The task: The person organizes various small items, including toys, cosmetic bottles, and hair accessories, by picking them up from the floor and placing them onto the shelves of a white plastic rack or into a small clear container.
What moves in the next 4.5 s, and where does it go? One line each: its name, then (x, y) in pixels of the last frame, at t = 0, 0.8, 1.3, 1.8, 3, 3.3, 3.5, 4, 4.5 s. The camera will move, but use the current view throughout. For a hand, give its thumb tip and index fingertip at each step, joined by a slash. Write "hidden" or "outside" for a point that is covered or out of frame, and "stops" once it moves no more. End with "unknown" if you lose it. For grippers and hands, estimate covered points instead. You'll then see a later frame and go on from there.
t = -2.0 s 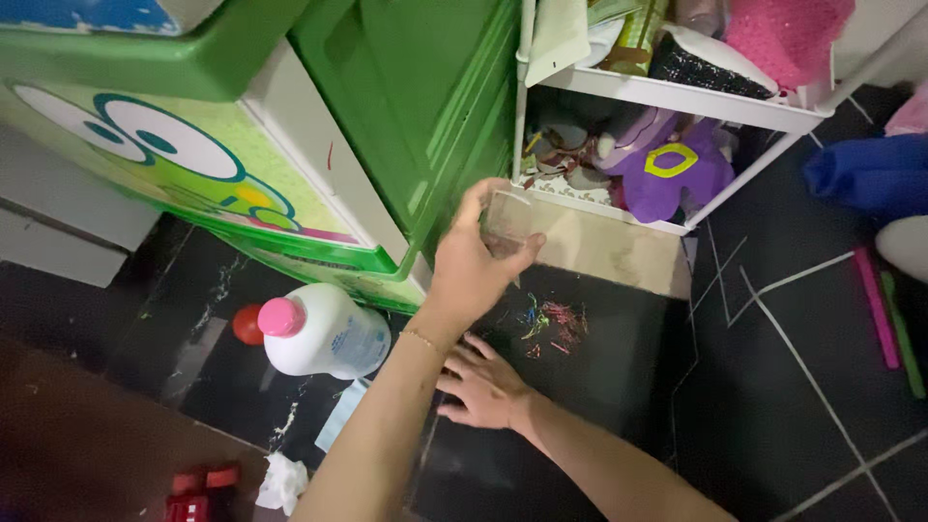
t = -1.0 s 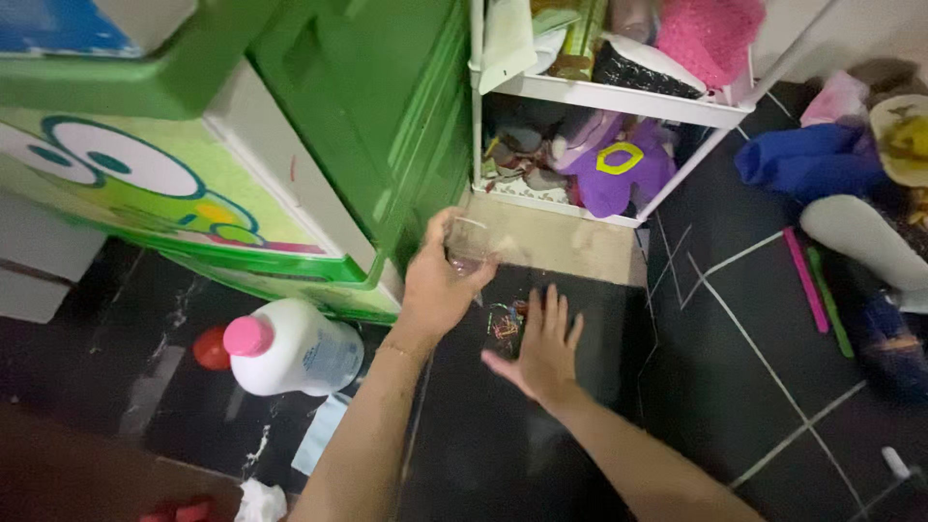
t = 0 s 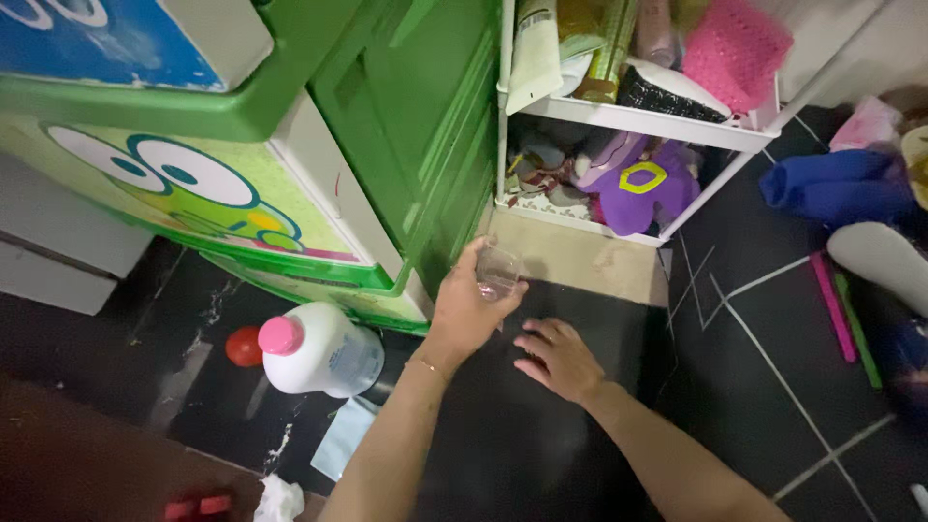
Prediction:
small clear zip bag: (496, 273) (509, 295) (560, 304) (568, 285) (536, 282) (529, 280) (528, 269) (510, 271) (506, 266)
bunch of colorful rubber bands: hidden (565, 353) (605, 263) (595, 273) hidden hidden hidden hidden hidden
left hand: (521, 293)/(493, 249) (526, 312)/(502, 279) (553, 320)/(548, 272) (570, 314)/(554, 263) (554, 306)/(530, 253) (552, 290)/(521, 259) (554, 287)/(521, 253) (535, 281)/(499, 247) (527, 285)/(495, 245)
right hand: (514, 365)/(515, 337) (553, 294)/(551, 311) (621, 218)/(614, 243) (607, 228)/(612, 232) (588, 266)/(597, 267) (558, 378)/(580, 335) (576, 353)/(578, 342) (563, 318)/(557, 316) (511, 322)/(497, 315)

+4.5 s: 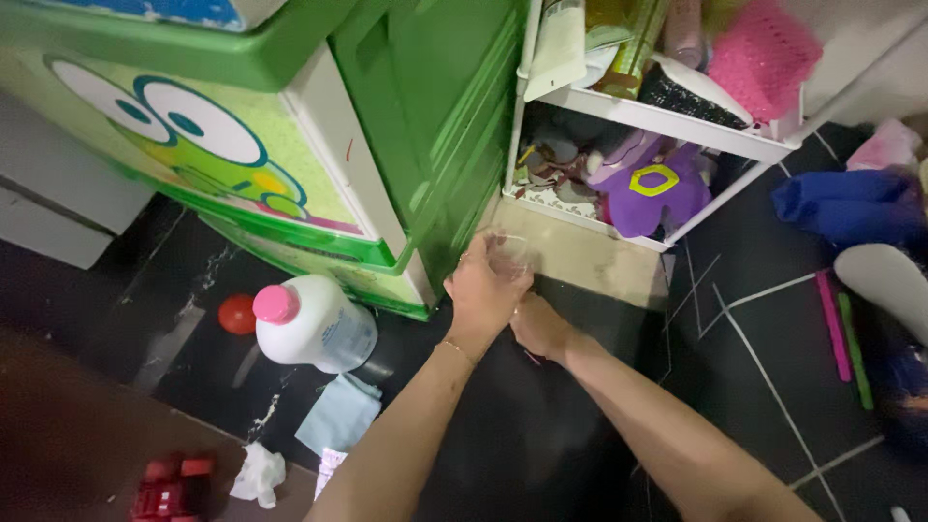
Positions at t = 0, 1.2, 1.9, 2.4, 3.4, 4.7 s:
small clear zip bag: (509, 258) (517, 290) (490, 230) (483, 247) (580, 233) (362, 338)
left hand: (529, 277)/(500, 236) (535, 306)/(514, 267) (514, 235)/(492, 201) (510, 260)/(476, 216) (597, 277)/(564, 208) (402, 373)/(290, 295)
right hand: (509, 316)/(496, 307) (521, 284)/(527, 274) (499, 339)/(513, 338) (456, 322)/(450, 304) (596, 228)/(611, 221) (378, 265)/(363, 282)

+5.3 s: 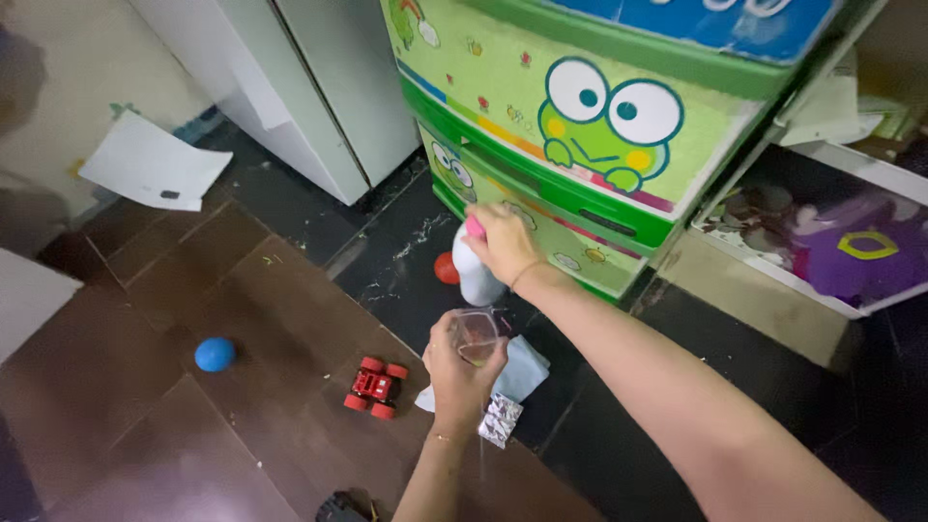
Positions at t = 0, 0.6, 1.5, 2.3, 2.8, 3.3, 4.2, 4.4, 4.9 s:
small clear zip bag: (477, 335) (474, 316) (485, 311) (502, 316) (549, 314) (733, 384) outside outside outside
bunch of colorful rubber bands: hidden hidden hidden hidden hidden (684, 342) outside outside outside
light blue cloth: (521, 368) (512, 385) (508, 428) stops
left hand: (505, 343)/(462, 313) (499, 320)/(458, 298) (510, 317)/(466, 294) (524, 326)/(491, 300) (580, 326)/(526, 292) (707, 302)/(707, 292) outside outside outside
right hand: (466, 239)/(468, 210) (516, 382)/(529, 379) (511, 336)/(512, 330) (517, 299)/(517, 294) (556, 312)/(565, 294) (732, 312)/(731, 287) outside outside outside

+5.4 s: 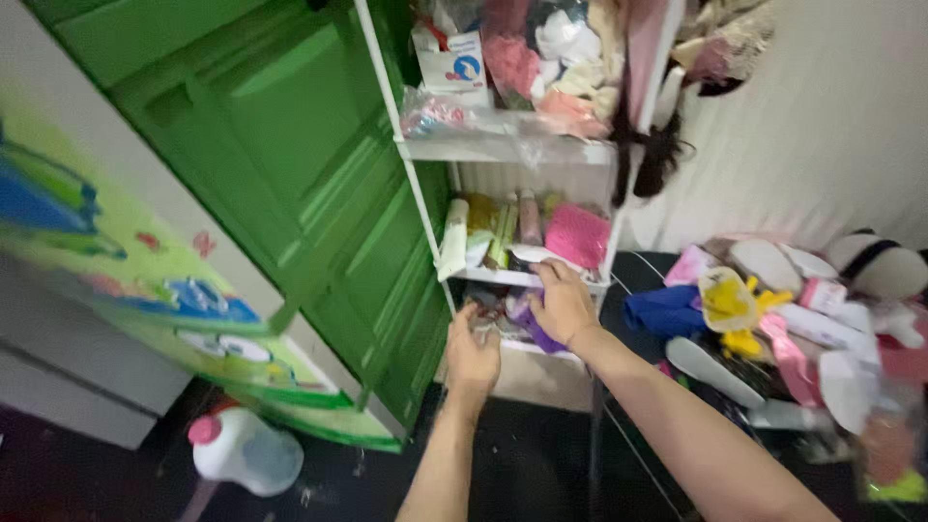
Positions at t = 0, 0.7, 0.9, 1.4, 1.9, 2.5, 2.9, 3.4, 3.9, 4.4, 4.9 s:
black sparkly shoe with white sole: (542, 258) (697, 285) (850, 262) (922, 295) stops
bunch of toiletry bottles and pink mesh pouch: (519, 232) (519, 232) (519, 232) (519, 232) (517, 210) (539, 233) (540, 244) (553, 272) (762, 308) (823, 267) (812, 268)
left hand: (495, 330)/(476, 305) (572, 336)/(560, 308) (578, 372)/(568, 332) (516, 275)/(486, 248) (503, 223)/(453, 183) (527, 203)/(498, 181) (527, 210)/(515, 194) (552, 263)/(541, 240) (754, 316)/(740, 275) (811, 248)/(776, 227) (636, 305)/(633, 306)
right hand: (531, 296)/(533, 267) (721, 309)/(708, 285) (852, 299)/(851, 255) (600, 317)/(587, 292) (551, 246)/(584, 176) (563, 198)/(560, 202) (554, 206)/(545, 202) (572, 250)/(550, 254) (794, 307)/(758, 294) (816, 240)/(849, 212) (728, 253)/(743, 232)

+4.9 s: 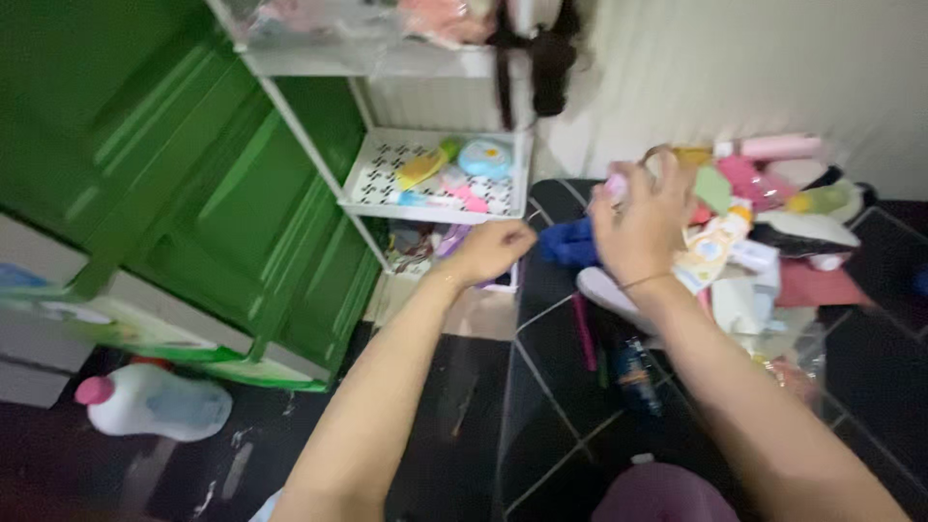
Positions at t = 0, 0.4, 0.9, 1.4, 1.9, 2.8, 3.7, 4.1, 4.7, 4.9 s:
small yellow bottle with green cap: (425, 165) (425, 165) (425, 165) (420, 156) (521, 185) (759, 254) (741, 298) stops
light blue round case: (484, 158) (484, 158) (484, 158) (478, 145) (587, 182) (822, 263) (807, 314) stops
pink baby hairbrush: (464, 191) (464, 191) (445, 183) (461, 136) (575, 180) (843, 284) (834, 386) stops
clear packet of pink hair clips with white card: (297, 17) (297, 17) (297, 17) (297, 17) (297, 17) (297, 17) (297, 17) (297, 17) (579, 132) (674, 176)
left hand: (527, 243)/(529, 243) (466, 428)/(464, 412) (425, 254)/(418, 240) (430, 207)/(414, 185) (436, 166)/(433, 148) (772, 256)/(734, 233) (538, 197)/(541, 190) (327, 190)/(329, 177) (601, 208)/(528, 70) (660, 191)/(663, 133)
right hand: (600, 190)/(618, 167) (453, 271)/(448, 249) (451, 193)/(460, 175) (476, 151)/(494, 127) (457, 177)/(479, 153) (796, 276)/(845, 288) (584, 248)/(660, 190) (373, 95)/outside (586, 75)/(581, 63) (753, 135)/(747, 130)

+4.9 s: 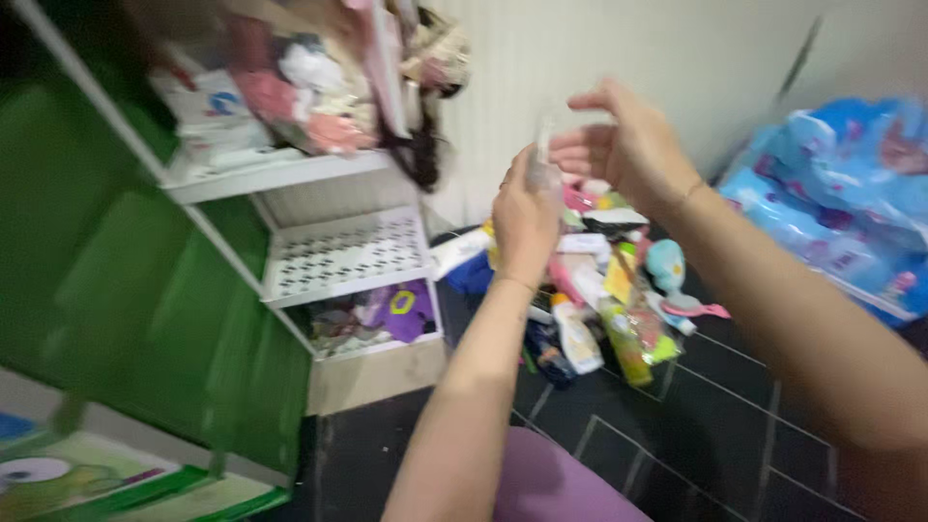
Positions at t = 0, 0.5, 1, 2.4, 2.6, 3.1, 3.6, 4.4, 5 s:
small clear zip bag: (651, 334) (663, 315) (645, 170) (126, 102) (109, 128) (115, 126) (131, 114) (236, 100) (262, 133)
bunch of colorful rubber bands: hidden hidden (617, 170) (155, 108) (130, 131) (143, 133) (157, 123) hidden hidden
clear packet of pink hair clips with white card: (545, 174) (527, 220) (509, 205) (148, 74) (115, 99) (128, 109) (128, 105) (306, 102) (318, 151)
white tube and mint green stick: hidden (264, 146) (264, 146) (264, 146) (251, 146) (255, 149) (288, 6) outside (267, 80)
large clear bag of fabric hair bows: (297, 80) (297, 80) (297, 80) (297, 80) (297, 80) (297, 80) (297, 80) (342, 29) (329, 16)
left hand: (539, 185)/(528, 145) (531, 192)/(527, 199) (508, 166)/(516, 182) (173, 126)/(154, 138) (145, 145)/(129, 161) (155, 150)/(152, 162) (177, 146)/(171, 148) (231, 114)/(240, 115) (250, 152)/(260, 132)
right hand: (582, 131)/(578, 130) (641, 325)/(669, 319) (632, 167)/(623, 172) (269, 117)/(265, 110) (283, 142)/(286, 137) (285, 157)/(287, 144) (280, 49)/(298, 33) (340, 5)/(346, 10) (281, 124)/(263, 56)

